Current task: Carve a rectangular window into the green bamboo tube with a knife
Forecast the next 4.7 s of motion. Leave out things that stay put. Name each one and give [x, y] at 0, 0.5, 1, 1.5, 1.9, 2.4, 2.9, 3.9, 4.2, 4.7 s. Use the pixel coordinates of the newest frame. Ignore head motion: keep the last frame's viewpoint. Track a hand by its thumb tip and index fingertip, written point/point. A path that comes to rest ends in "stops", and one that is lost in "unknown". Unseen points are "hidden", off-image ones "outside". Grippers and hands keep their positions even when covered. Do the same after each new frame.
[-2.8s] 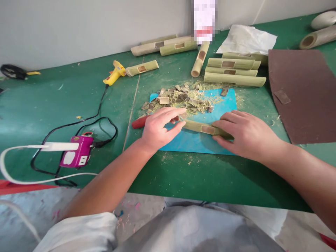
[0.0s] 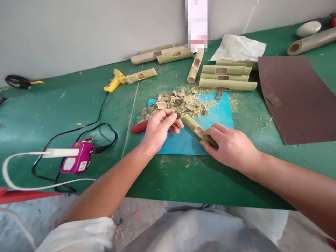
left hand: [178, 114]/[177, 118] [181, 120]/[179, 118] [190, 127]/[191, 127] stops

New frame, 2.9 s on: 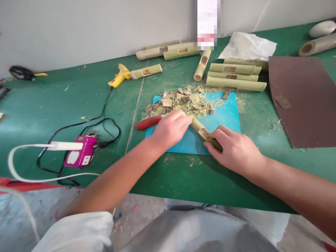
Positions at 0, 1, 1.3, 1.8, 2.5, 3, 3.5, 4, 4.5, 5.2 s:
left hand: [193, 125]/[196, 126] [195, 126]/[196, 128] [195, 127]/[197, 127] [195, 127]/[197, 126] [194, 127]/[196, 127] [194, 127]/[196, 127] [195, 127]/[196, 127] [199, 133]/[200, 134] [191, 120]/[194, 119] [195, 123]/[197, 124]
right hand: [208, 142]/[213, 143] [209, 143]/[212, 143] [209, 142]/[214, 143] [208, 142]/[213, 142] [208, 142]/[214, 142] [209, 142]/[214, 143] [209, 142]/[215, 143] [209, 142]/[214, 142] [210, 140]/[211, 137] [209, 141]/[213, 140]

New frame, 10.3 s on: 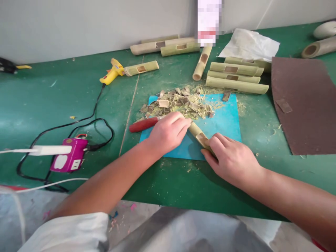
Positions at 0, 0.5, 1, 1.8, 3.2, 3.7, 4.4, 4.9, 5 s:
green bamboo tube with rectangular window: [203, 139] [203, 139] [204, 140] [203, 139] [212, 136] [214, 136] [211, 134] stops
small brown sandpaper piece: hidden hidden hidden hidden [182, 123] [186, 129] [186, 134] [186, 138] [190, 136]
left hand: [191, 128]/[193, 129] [192, 129]/[193, 131] [192, 131]/[194, 131] [191, 131]/[194, 131] [183, 124]/[183, 120] [184, 129]/[187, 126] [189, 134]/[192, 134] [189, 137]/[193, 137] [190, 138]/[194, 138]
right hand: [206, 148]/[206, 145] [207, 148]/[205, 145] [206, 149]/[207, 148] [207, 148]/[212, 150] [221, 142]/[215, 136] [222, 141]/[212, 130] [204, 140]/[200, 133] [204, 141]/[200, 136] [204, 141]/[201, 137]

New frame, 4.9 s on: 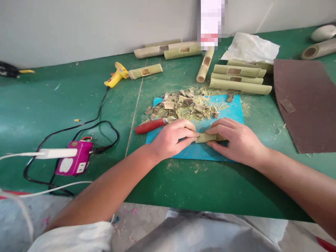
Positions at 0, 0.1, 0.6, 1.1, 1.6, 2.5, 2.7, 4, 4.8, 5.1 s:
left hand: [197, 138]/[201, 137] [198, 138]/[202, 138] [199, 140]/[202, 142] [199, 142]/[203, 143] [198, 144]/[202, 145] [197, 140]/[199, 142] stops
right hand: [211, 141]/[207, 136] [211, 141]/[208, 137] [211, 142]/[209, 139] [211, 142]/[209, 139] [211, 142]/[210, 139] [210, 143]/[210, 139] [210, 143]/[210, 139] [210, 143]/[209, 140] [212, 143]/[207, 137] [219, 145]/[214, 135]

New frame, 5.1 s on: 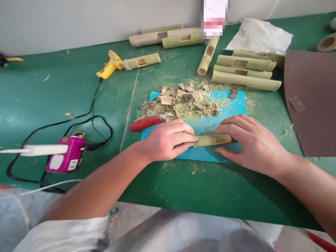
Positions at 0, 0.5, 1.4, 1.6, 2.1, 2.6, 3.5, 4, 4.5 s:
small brown sandpaper piece: [192, 143] [192, 140] [198, 136] [194, 139] [199, 138] [194, 139] [196, 138] [201, 136] [193, 138]
right hand: [218, 145]/[214, 134] [219, 144]/[210, 136] [212, 140]/[209, 134] stops

